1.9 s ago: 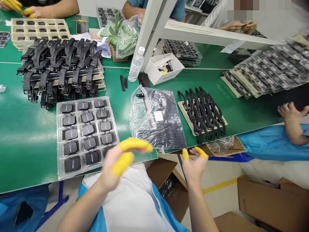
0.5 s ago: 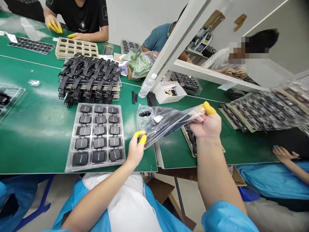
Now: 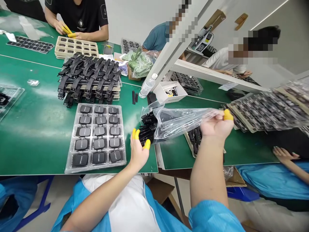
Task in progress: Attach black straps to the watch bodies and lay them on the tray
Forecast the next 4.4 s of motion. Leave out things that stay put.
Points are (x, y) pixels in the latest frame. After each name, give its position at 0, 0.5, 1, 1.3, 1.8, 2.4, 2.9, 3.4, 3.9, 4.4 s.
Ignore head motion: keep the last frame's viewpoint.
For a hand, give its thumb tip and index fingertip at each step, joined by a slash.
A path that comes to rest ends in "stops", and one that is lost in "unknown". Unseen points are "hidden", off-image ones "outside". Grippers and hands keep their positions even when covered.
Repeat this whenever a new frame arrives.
clear plastic bag: (180, 121) (175, 128) stops
black watch body: (113, 110) (113, 110) (113, 110) (113, 110) (115, 110) (126, 114) (129, 118) (129, 121) (102, 104) (126, 124)
pair of black straps: hidden hidden hidden hidden (148, 132) (134, 125) (135, 124) (134, 126) (124, 124) (127, 132)
left hand: (146, 141)/(140, 130) (146, 150)/(145, 135) (147, 152)/(149, 139) (121, 137)/(124, 139) (114, 112)/(113, 112) (124, 117)/(130, 111) (126, 121)/(134, 116) (128, 122)/(133, 119) (114, 101)/(110, 102) (122, 125)/(133, 120)
right hand: (222, 110)/(228, 119) (179, 150)/(192, 145) (166, 140)/(173, 135) (153, 140)/(150, 133) (152, 134)/(149, 133) (133, 117)/(131, 120) (134, 119)/(132, 123) (133, 119)/(132, 125) (129, 121)/(130, 127) (127, 125)/(129, 131)

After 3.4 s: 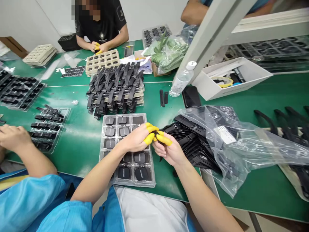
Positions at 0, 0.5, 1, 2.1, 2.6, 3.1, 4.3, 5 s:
black watch body: (154, 133) (121, 117) (151, 135) (143, 122) (137, 117) stops
black watch body: (124, 120) (124, 120) (124, 120) hidden hidden (121, 118) (148, 134) (149, 134)
pair of black straps: (160, 141) (148, 137) (153, 145) (150, 125) (148, 119) stops
pair of black straps: hidden hidden hidden hidden hidden (159, 127) (154, 142) (156, 140)
left hand: (152, 136)/(159, 130) (132, 114)/(130, 113) (146, 137)/(160, 131) (136, 124)/(142, 119) (127, 114)/(128, 112) (122, 120)/(121, 121) (143, 134)/(156, 129) (147, 136)/(155, 131)
right hand: (157, 134)/(157, 139) (152, 135)/(155, 140) (150, 140)/(154, 146) (156, 133)/(154, 134) (161, 120)/(163, 117) (164, 131)/(164, 128) (150, 137)/(149, 140) (153, 135)/(154, 140)

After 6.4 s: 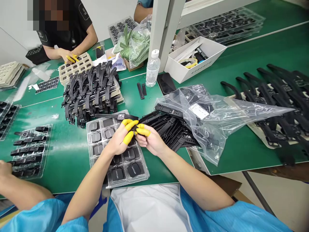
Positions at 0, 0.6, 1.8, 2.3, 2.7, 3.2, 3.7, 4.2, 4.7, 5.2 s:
black watch body: (133, 127) (124, 124) (106, 122) stops
black watch body: (94, 126) (94, 126) (92, 127) (126, 120) (134, 125) (132, 124) (134, 127) (142, 131) (143, 135) (140, 134)
pair of black straps: (138, 131) (134, 127) (95, 121) stops
pair of black straps: hidden hidden (149, 112) (153, 126) (145, 135) (144, 127) (142, 136) (153, 148) (156, 153) (153, 151)
left hand: (132, 132)/(140, 122) (122, 129)/(126, 119) (94, 130)/(95, 129) (125, 123)/(125, 118) (131, 130)/(140, 121) (132, 128)/(137, 119) (132, 130)/(140, 121) (139, 131)/(147, 127) (140, 137)/(148, 132) (137, 138)/(144, 133)
right hand: (136, 130)/(139, 132) (135, 132)/(136, 132) (149, 119)/(149, 113) (150, 122)/(147, 127) (137, 130)/(138, 133) (139, 126)/(140, 129) (136, 129)/(139, 132) (143, 133)/(150, 139) (145, 140)/(150, 142) (142, 139)/(146, 140)

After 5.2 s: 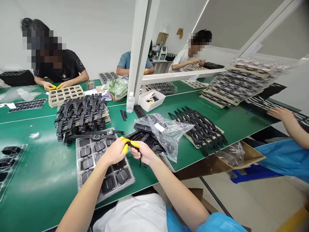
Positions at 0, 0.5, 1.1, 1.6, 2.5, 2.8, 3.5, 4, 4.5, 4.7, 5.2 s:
black watch body: (127, 142) (127, 139) (114, 133) (122, 138) (119, 139) (109, 144) (87, 139) stops
black watch body: (113, 142) (113, 142) (113, 142) (113, 142) (113, 142) (113, 142) (113, 142) (112, 142) (114, 139) (119, 141) (121, 142)
pair of black straps: (138, 153) (136, 147) (124, 144) (126, 144) (126, 140) (117, 146) (95, 143) (77, 140) stops
left hand: (125, 146)/(130, 142) (126, 142)/(128, 137) (117, 133)/(116, 129) (120, 141)/(126, 133) (116, 141)/(121, 132) (99, 144)/(104, 145) (79, 140)/(78, 142) (111, 145)/(110, 145) (115, 141)/(116, 140) (120, 144)/(122, 137) (119, 144)/(125, 137)
right hand: (130, 143)/(132, 146) (130, 138)/(130, 143) (126, 138)/(128, 141) (124, 137)/(126, 141) (124, 143)/(124, 143) (125, 147)/(123, 149) (131, 141)/(129, 141) (130, 136)/(130, 136) (126, 139)/(125, 143) (124, 141)/(123, 146) (124, 141)/(124, 146)

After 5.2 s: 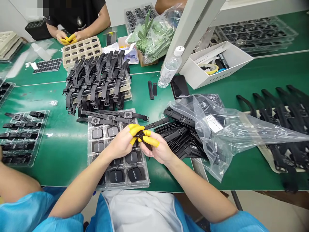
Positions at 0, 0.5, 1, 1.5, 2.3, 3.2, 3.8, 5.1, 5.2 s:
black watch body: (138, 134) (137, 135) (135, 133) (116, 120) (139, 134) (140, 135) (127, 129) stops
black watch body: (113, 131) (113, 131) (113, 131) (113, 131) (113, 131) (113, 131) hidden (109, 125) (112, 122)
pair of black straps: (146, 142) (147, 141) (150, 143) (135, 138) (144, 141) (146, 141) (137, 130) (141, 132) (141, 132)
pair of black straps: hidden hidden hidden hidden hidden hidden hidden (168, 116) (161, 120)
left hand: (134, 136)/(145, 129) (136, 139)/(146, 128) (138, 138)/(141, 128) (123, 118)/(121, 115) (132, 136)/(146, 127) (138, 140)/(148, 127) (116, 125)/(117, 126) (111, 129)/(109, 125) (115, 125)/(111, 120)
right hand: (143, 136)/(141, 140) (144, 136)/(144, 140) (143, 135)/(142, 138) (145, 133)/(148, 135) (142, 136)/(143, 139) (144, 135)/(144, 138) (144, 130)/(142, 130) (167, 121)/(173, 117) (163, 126)/(168, 123)

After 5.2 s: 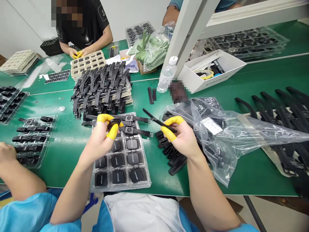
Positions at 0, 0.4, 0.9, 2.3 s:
black watch body: (114, 122) (136, 133) (137, 136) (132, 135)
pair of black straps: (159, 122) (146, 144) (146, 145) (149, 148)
left hand: (117, 125)/(114, 122) (135, 137)/(142, 128) (133, 139)/(145, 131) (135, 135)/(132, 131)
right hand: (162, 128)/(167, 124) (143, 142)/(140, 144) (141, 141)/(139, 145) (141, 138)/(140, 145)

